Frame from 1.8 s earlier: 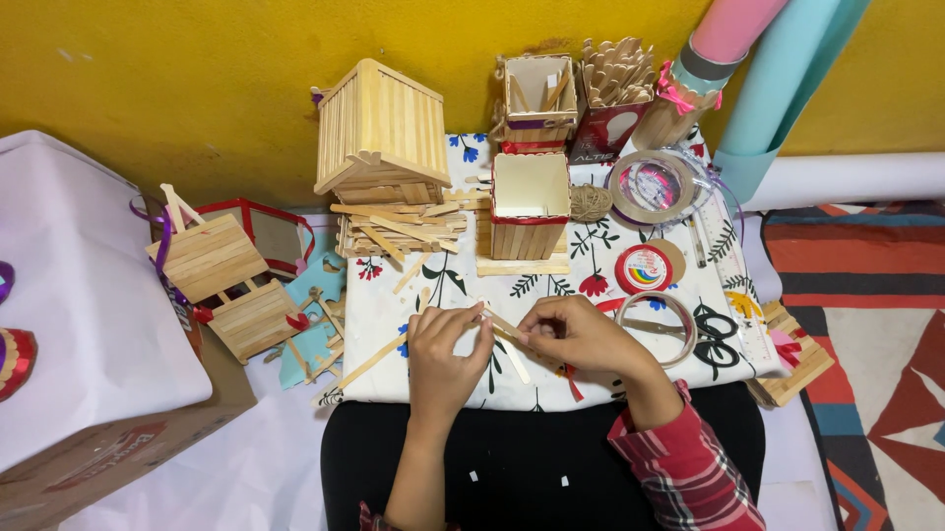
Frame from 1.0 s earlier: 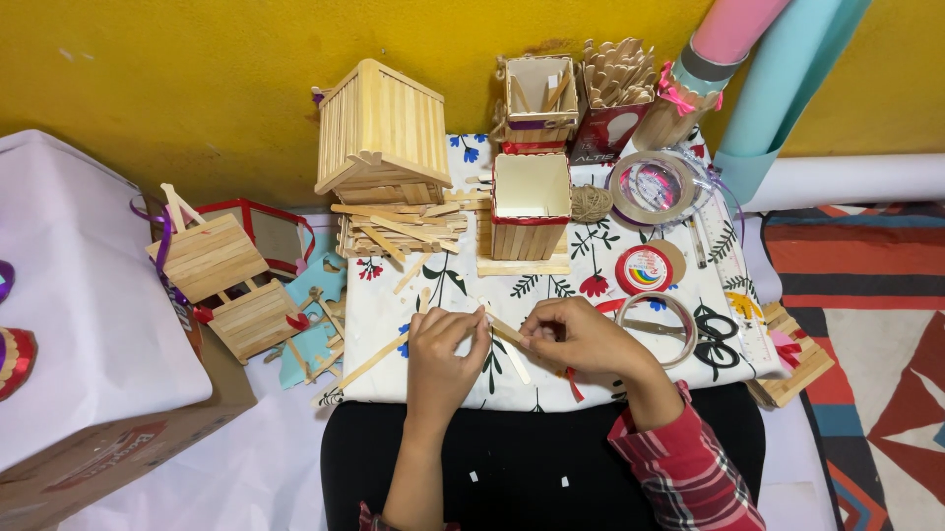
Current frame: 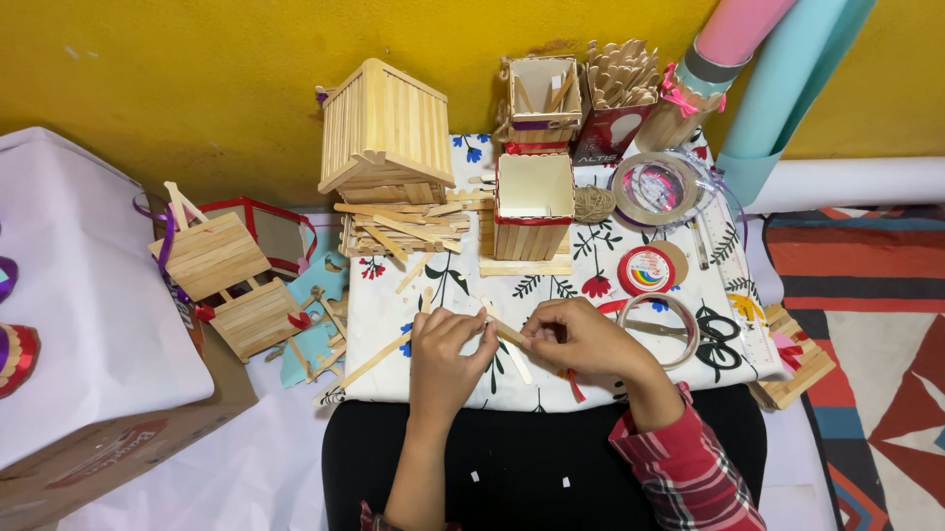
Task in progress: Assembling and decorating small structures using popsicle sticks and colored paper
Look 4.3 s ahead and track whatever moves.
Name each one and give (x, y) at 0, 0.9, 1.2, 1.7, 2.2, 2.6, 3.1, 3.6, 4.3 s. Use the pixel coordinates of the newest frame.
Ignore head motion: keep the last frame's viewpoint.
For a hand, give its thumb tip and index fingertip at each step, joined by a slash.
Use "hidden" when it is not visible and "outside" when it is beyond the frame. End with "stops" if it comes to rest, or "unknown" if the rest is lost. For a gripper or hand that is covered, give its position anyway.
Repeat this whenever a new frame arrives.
wooden popsicle stick: (508, 330) (509, 331) (511, 331) (517, 313) (513, 314) (511, 312) stops
wooden popsicle stick: hidden hidden hidden hidden hidden hidden (448, 253) (448, 325) (578, 314)
left hand: (491, 321)/(488, 327) (491, 320)/(487, 322) (490, 319)/(489, 321) (440, 309)/(445, 301) (427, 311)/(431, 304) (415, 303)/(423, 292) (409, 301)/(419, 293) (440, 310)/(441, 306) (577, 372)/(567, 340)
right hand: (535, 350)/(531, 349) (534, 349)/(532, 348) (533, 349)/(530, 347) (533, 330)/(528, 316) (532, 322)/(532, 314) (483, 292)/(475, 270) (466, 253)/(465, 247) (505, 360)/(502, 359) (581, 323)/(576, 319)

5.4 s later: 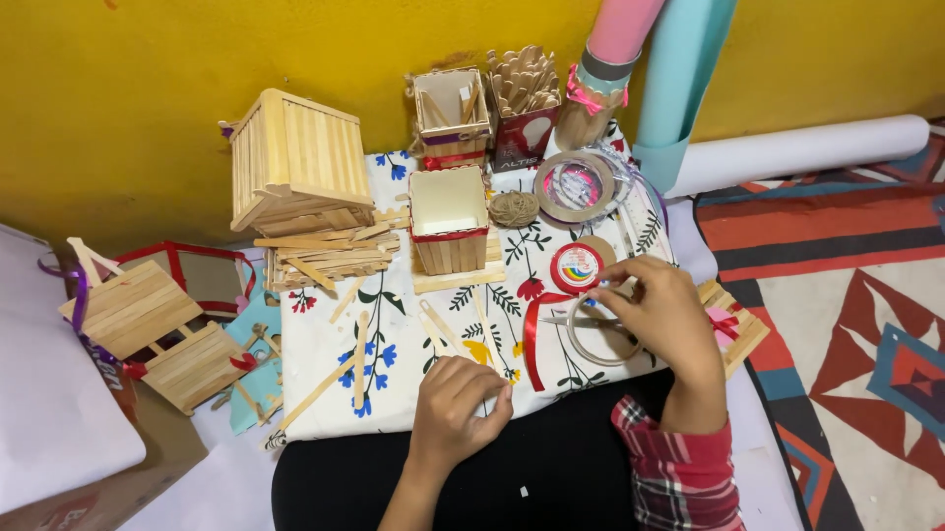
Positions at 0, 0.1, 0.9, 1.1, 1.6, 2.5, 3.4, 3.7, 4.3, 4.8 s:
thin white tape roll: (605, 327) (607, 325) (493, 346) (464, 346) (458, 341) (461, 352) (464, 355) stops
black-handled scissors: (605, 323) (605, 323) (605, 323) (605, 323) (605, 323) (624, 319) (564, 356) (556, 344) stops
left hand: (505, 386)/(501, 389) (514, 385)/(511, 388) (499, 389)/(499, 382) (492, 378)/(481, 367) (488, 373)/(450, 333) (482, 375)/(463, 350) (472, 377)/(461, 349) (469, 380)/(458, 360) (476, 381)/(465, 357) (478, 384)/(477, 356)
right hand: (596, 296)/(608, 282) (610, 307)/(627, 285) (521, 334)/(496, 314) (488, 359)/(478, 338) (491, 361)/(479, 348) (651, 337)/(650, 318) (599, 386)/(591, 342) (596, 366)/(584, 323) (603, 363)/(582, 324) (607, 361)/(594, 330)

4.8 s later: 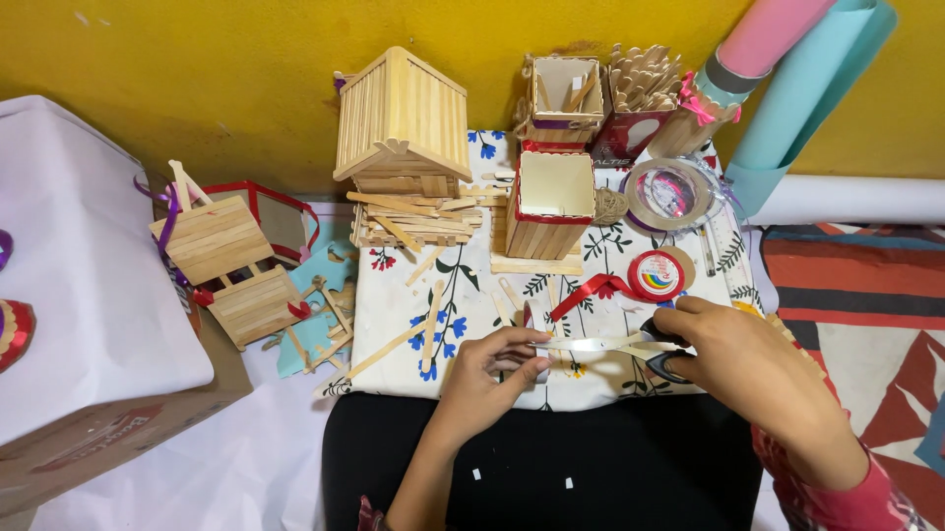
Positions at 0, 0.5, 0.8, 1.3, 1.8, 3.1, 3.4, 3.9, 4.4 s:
wooden popsicle stick: (557, 295) (557, 295) (557, 295) (557, 295) (557, 295) (557, 295) (557, 295) (557, 295) (559, 336)
thin white tape roll: (534, 338) (536, 333) (573, 339) (607, 368) (650, 364) (672, 348) stops
black-handled scissors: (632, 345) (664, 312) (698, 332) (700, 333) (714, 337) stops
left hand: (548, 366)/(548, 339) (547, 367)/(535, 333) (551, 370)/(535, 325) (577, 383)/(568, 338) (603, 398)/(593, 337) (540, 382)/(547, 299) (514, 332)/(503, 288) (515, 331)/(508, 298) (532, 332)/(517, 309)
right hand: (676, 368)/(668, 336) (692, 339)/(699, 318) (720, 360)/(743, 342) (741, 356)/(730, 353) (661, 342)/(652, 324) (558, 304)/(555, 300) (568, 334)/(572, 309) (556, 359)/(560, 322) (550, 366)/(552, 326)

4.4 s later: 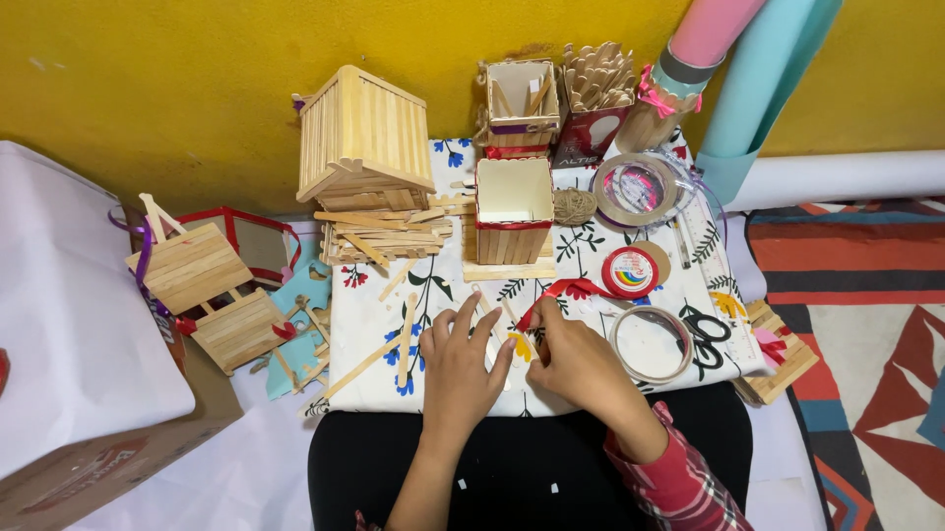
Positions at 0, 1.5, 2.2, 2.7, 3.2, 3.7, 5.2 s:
wooden popsicle stick: (537, 339) (513, 331) (513, 329) (511, 328) (510, 328) (506, 339) (530, 325)
left hand: (514, 337)/(499, 314) (499, 334)/(504, 332) (504, 332)/(508, 329) (501, 332)/(507, 328) (499, 329)/(506, 324) (496, 332)/(499, 330) (453, 320)/(463, 306)
right hand: (535, 369)/(534, 328) (516, 331)/(514, 325) (514, 324)/(518, 325) (512, 324)/(516, 325) (512, 323)/(516, 325) (505, 333)/(512, 331) (537, 333)/(533, 322)

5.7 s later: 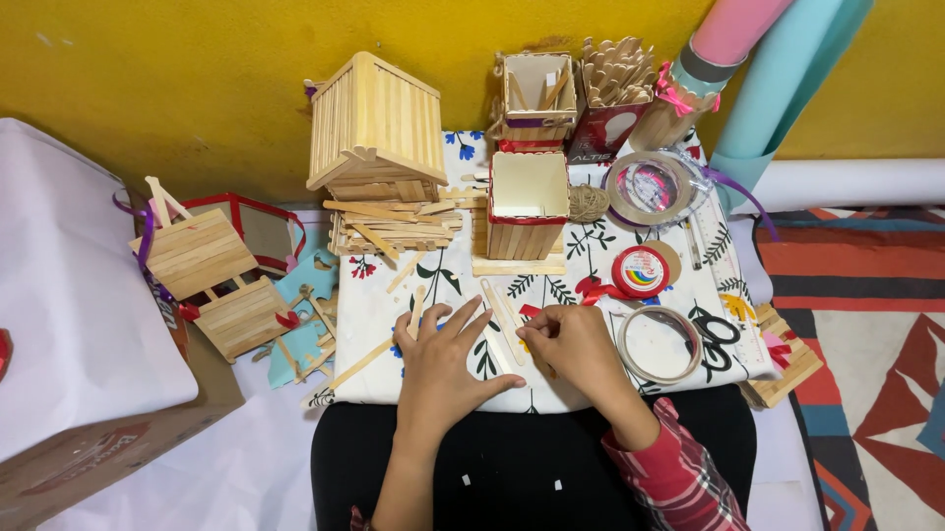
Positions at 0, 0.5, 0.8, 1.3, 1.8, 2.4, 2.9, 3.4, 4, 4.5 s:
red ribbon spool: (639, 271) (639, 271) (639, 271) (633, 276) (562, 357) (512, 343) (491, 323) (516, 336) (669, 195) (651, 182)
left hand: (524, 380)/(491, 315) (531, 363)/(511, 314) (537, 356)/(516, 314) (545, 372)/(541, 356) (558, 375)/(546, 353) (500, 350)/(490, 323) (500, 335)/(488, 308) (502, 340)/(496, 324) (450, 324)/(462, 312) (470, 322)/(478, 319)
right hand: (528, 339)/(529, 334) (529, 343)/(526, 323) (541, 333)/(537, 316) (634, 295)/(657, 264) (567, 370)/(552, 350) (535, 346)/(526, 317) (517, 333)/(515, 305) (526, 325)/(528, 309) (696, 193)/(702, 184) (667, 170)/(672, 169)

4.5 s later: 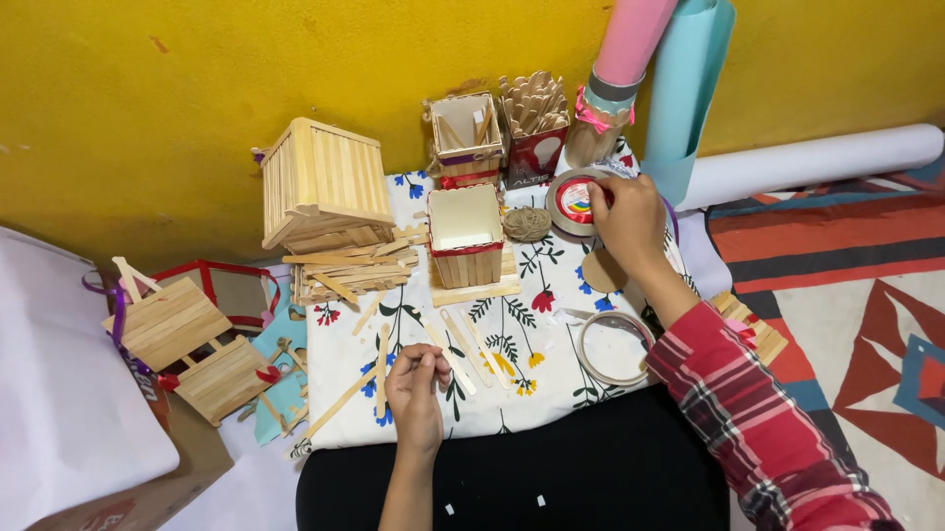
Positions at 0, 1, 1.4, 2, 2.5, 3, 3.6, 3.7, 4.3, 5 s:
light blue paper roll: (684, 97) (684, 97) (684, 97) (684, 97) (684, 97) (684, 97) (684, 97) (684, 97) (661, 96) (736, 199)
left hand: (431, 355)/(439, 351) (433, 354)/(442, 349) (433, 354)/(443, 350) (472, 378)/(448, 348) (462, 385)/(441, 346) (483, 383)/(463, 342) (360, 372)/(361, 356) (353, 374)/(353, 360) (349, 375)/(340, 360) (469, 386)/(460, 357)
right hand: (594, 189)/(599, 187) (605, 191)/(612, 192) (592, 222)/(599, 197) (484, 378)/(487, 356) (476, 389)/(473, 362) (497, 376)/(497, 353) (604, 299)/(607, 263) (660, 248)/(676, 201) (638, 190)/(671, 165) (729, 364)/(717, 256)

